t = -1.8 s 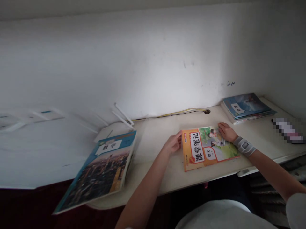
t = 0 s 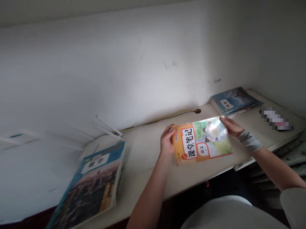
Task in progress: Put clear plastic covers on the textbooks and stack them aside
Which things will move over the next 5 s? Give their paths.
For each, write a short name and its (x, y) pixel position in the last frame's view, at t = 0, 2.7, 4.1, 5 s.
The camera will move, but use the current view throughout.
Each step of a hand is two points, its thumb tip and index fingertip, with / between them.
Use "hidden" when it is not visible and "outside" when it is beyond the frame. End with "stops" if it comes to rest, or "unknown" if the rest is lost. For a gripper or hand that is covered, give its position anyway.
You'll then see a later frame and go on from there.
orange Chinese textbook in clear cover: (202, 141) hidden (228, 102) (228, 102)
clear plastic book cover: (148, 149) (162, 146) (148, 155) (174, 152)
left hand: (176, 130)/(174, 126) (166, 161)/(160, 155) (148, 176)/(155, 177) (153, 175)/(148, 169)

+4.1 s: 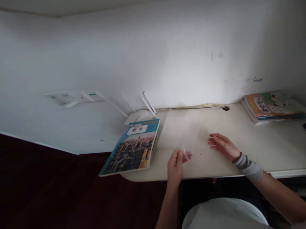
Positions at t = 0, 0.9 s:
clear plastic book cover: (184, 134) (202, 139)
left hand: (181, 152)/(183, 155) (180, 153)/(176, 146)
right hand: (213, 139)/(209, 136) (242, 161)/(241, 146)

